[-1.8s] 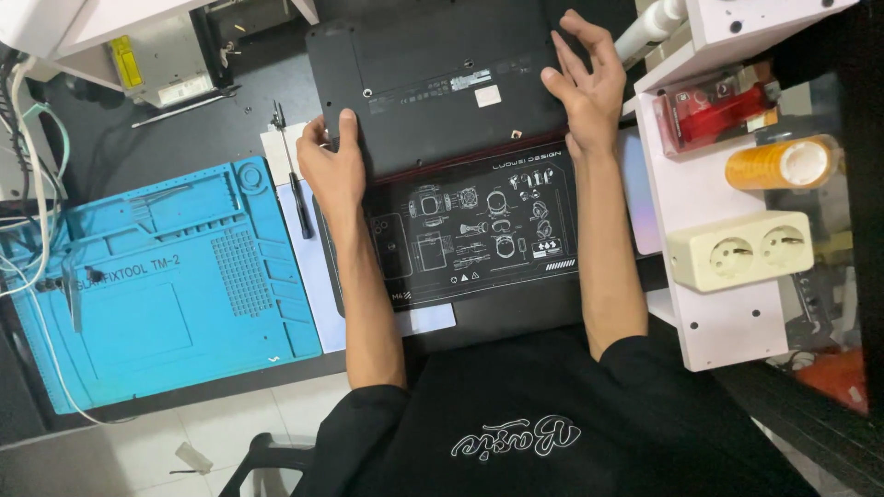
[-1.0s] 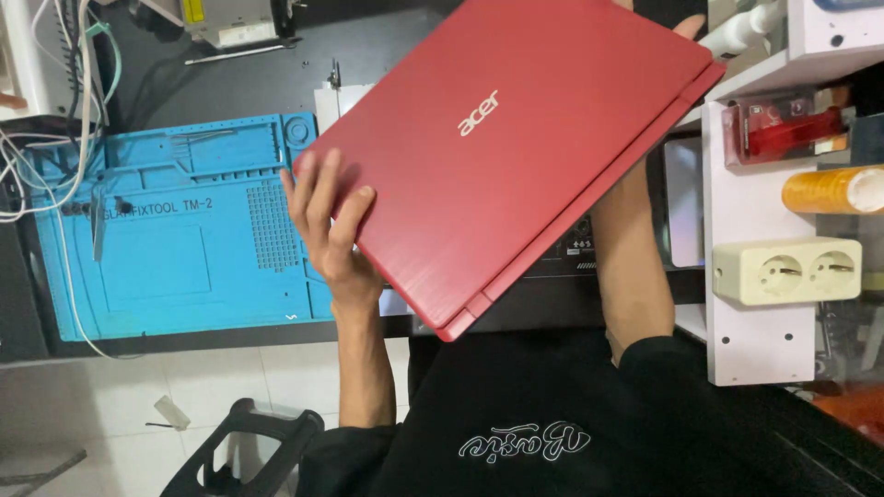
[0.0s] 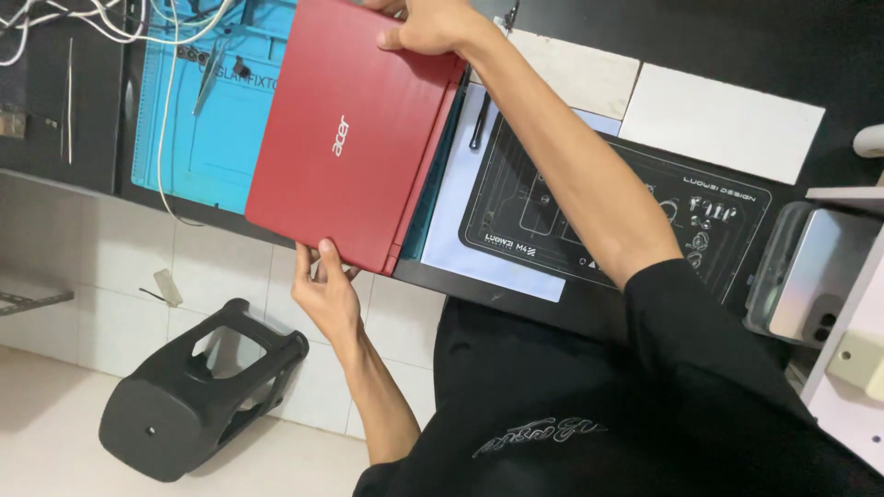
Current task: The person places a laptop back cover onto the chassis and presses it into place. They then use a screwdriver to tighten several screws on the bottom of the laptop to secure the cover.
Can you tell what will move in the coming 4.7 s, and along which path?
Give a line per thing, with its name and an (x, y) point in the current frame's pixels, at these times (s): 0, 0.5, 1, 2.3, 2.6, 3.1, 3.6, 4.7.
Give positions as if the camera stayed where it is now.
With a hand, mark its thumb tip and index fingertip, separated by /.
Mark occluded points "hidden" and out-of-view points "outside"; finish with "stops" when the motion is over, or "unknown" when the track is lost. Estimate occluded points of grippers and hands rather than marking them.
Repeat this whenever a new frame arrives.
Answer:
red Acer laptop: (356, 135) (356, 128) (349, 118) hidden hidden hidden hidden (352, 156)
black laptop with vented underside: hidden hidden hidden outside outside outside outside (597, 274)
left hand: (326, 240)/(304, 227) (344, 230)/(323, 221) (345, 218)/(319, 214) outside outside outside outside (466, 229)/(451, 213)
right hand: (381, 38)/(373, 4) (365, 39)/(363, 19) (365, 43)/outside outside outside outside outside (670, 313)/(715, 287)

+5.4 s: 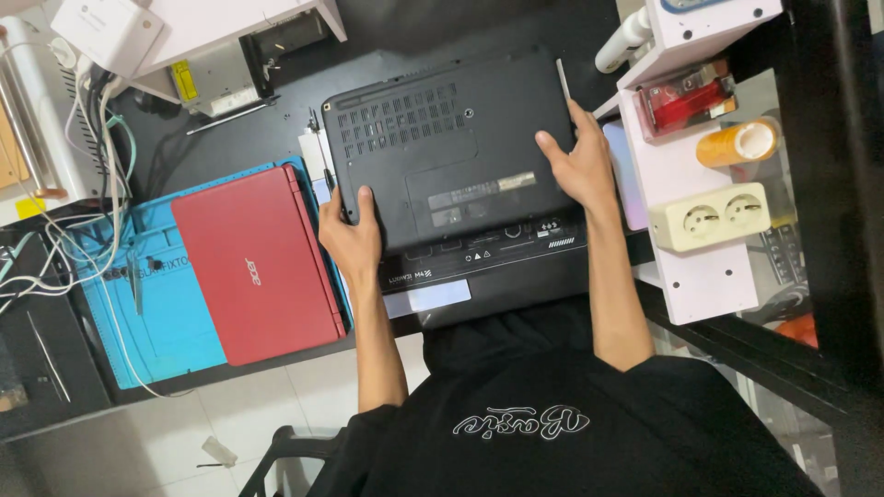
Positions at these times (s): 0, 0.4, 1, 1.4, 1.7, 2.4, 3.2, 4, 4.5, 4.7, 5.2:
red Acer laptop: (258, 265) (258, 265) (258, 265) (258, 265) (237, 250) (234, 262) (588, 80) outside outside outside outside
black laptop with vented underside: (449, 149) (442, 126) (443, 118) (456, 121) (468, 139) stops
left hand: (365, 189)/(338, 185) (363, 156)/(342, 154) (364, 157)/(335, 153) (304, 235)/(275, 223) (265, 319)/(214, 347) (229, 347)/(211, 344) (401, 61)/(401, 24) outside outside outside outside
right hand: (541, 137)/(564, 97) (528, 114)/(554, 70) (517, 119)/(555, 68) (354, 182)/(342, 139) (252, 198)/(232, 158) (256, 196)/(250, 165) (794, 115)/(828, 67) outside outside outside outside

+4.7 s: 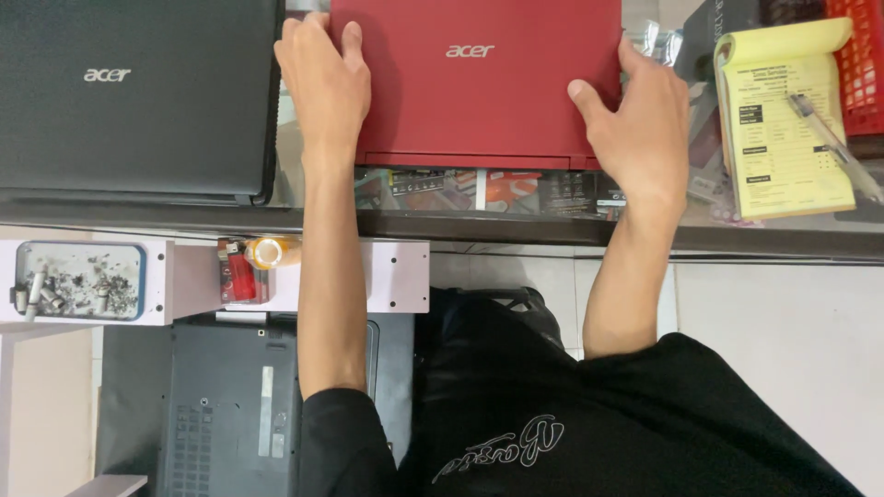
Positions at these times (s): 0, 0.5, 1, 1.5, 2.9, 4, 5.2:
red Acer laptop: (475, 66) (483, 64) (522, 218) hidden hidden hidden hidden
black laptop with vented underside: (235, 417) (235, 417) (235, 417) (221, 385) (210, 426) stops
black precision screwdriver: outside outside outside outside (149, 487) (177, 382) (188, 383)
left hand: (352, 27)/(334, 23) (351, 15)/(342, 13) (249, 262)/(240, 243) outside outside (101, 417)/(74, 437) (81, 428)/(94, 417)
right hand: (570, 87)/(598, 50) (580, 99)/(631, 51) (441, 301)/(452, 251) (280, 390)/(271, 348) (220, 416)/(203, 399) (218, 421)/(198, 400) (218, 426)/(194, 401)

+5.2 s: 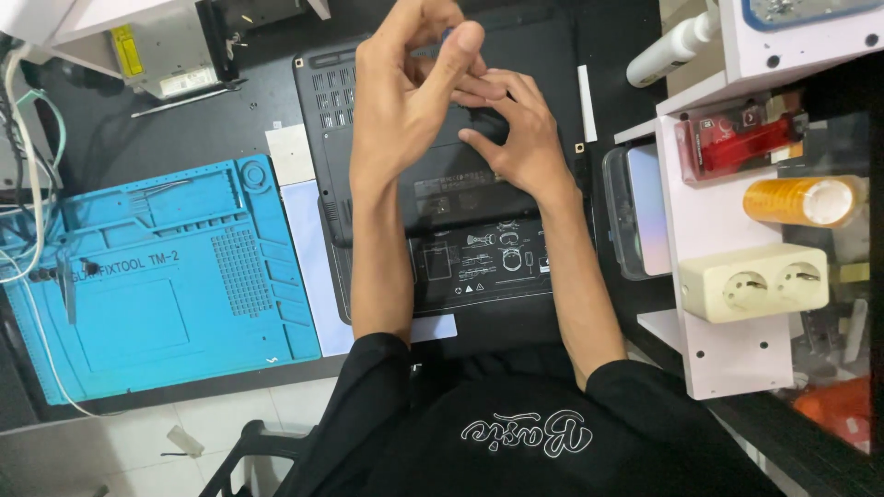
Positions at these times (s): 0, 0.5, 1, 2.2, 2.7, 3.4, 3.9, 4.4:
black precision screwdriver: (456, 64) (465, 47) (463, 79) (450, 73) (450, 79) (447, 72) (450, 79) (447, 72)
left hand: (470, 29)/(469, 26) (492, 39)/(470, 37) (477, 54)/(487, 58) (457, 47)/(482, 33) (449, 54)/(471, 55) (435, 51)/(467, 59) (446, 58)/(467, 66) (456, 76)/(456, 67)

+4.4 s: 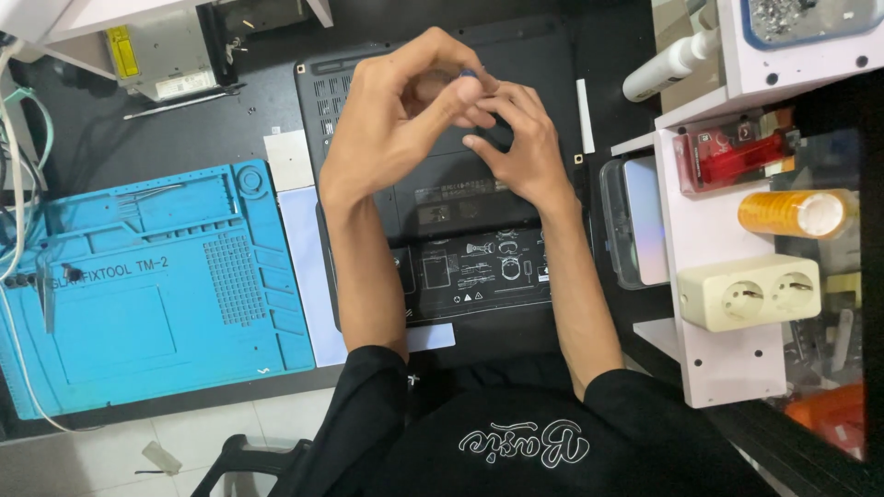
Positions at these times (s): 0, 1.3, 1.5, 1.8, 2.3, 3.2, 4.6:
black precision screwdriver: (468, 80) (432, 73) (422, 73) (439, 75) (419, 82) (366, 80) (357, 93)
left hand: (479, 84)/(476, 75) (422, 42)/(424, 44) (410, 35)/(413, 39) (428, 36)/(439, 41) (407, 35)/(413, 36) (358, 33)/(364, 34) (345, 55)/(353, 64)
right hand: (468, 142)/(477, 107) (476, 132)/(478, 124) (481, 121)/(475, 115) (479, 126)/(470, 111) (464, 143)/(466, 96) stops

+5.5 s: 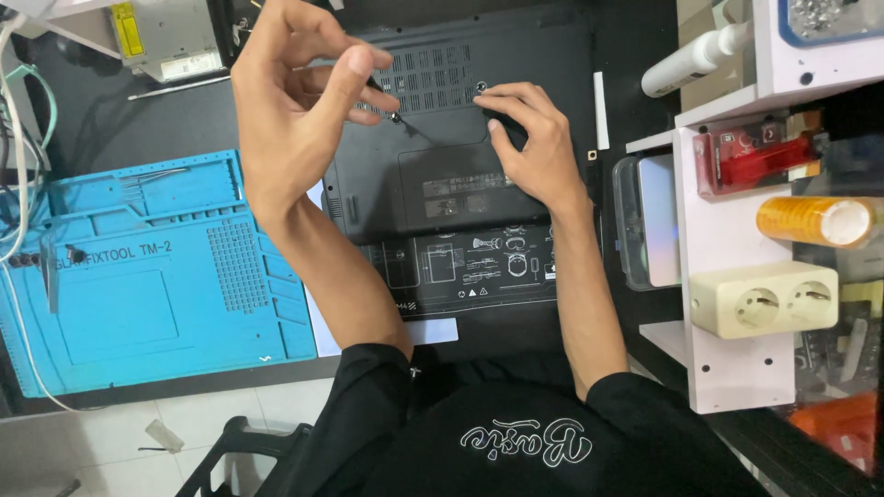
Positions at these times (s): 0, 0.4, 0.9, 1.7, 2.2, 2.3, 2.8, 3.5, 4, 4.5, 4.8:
black precision screwdriver: (373, 84) (373, 86) (372, 91) (371, 93) (367, 82) (367, 78) (368, 89) (361, 79) (354, 85) (335, 92) (325, 87)
left hand: (363, 46)/(344, 41) (361, 50)/(354, 46) (355, 53)/(353, 50) (356, 56)/(352, 52) (343, 45)/(371, 44) (348, 47)/(364, 51) (356, 58)/(349, 51) (333, 45)/(365, 37) (322, 42)/(316, 39) (273, 48)/(279, 47) (260, 39)/(270, 32)
right hand: (494, 123)/(479, 101) (493, 122)/(480, 102) (491, 124)/(479, 101) (490, 122)/(477, 102) (486, 129)/(476, 102) (486, 129)/(476, 102) (486, 128)/(475, 102) (485, 127)/(475, 104) (440, 134)/(438, 100) (411, 138)/(415, 132) (412, 125)/(402, 115)

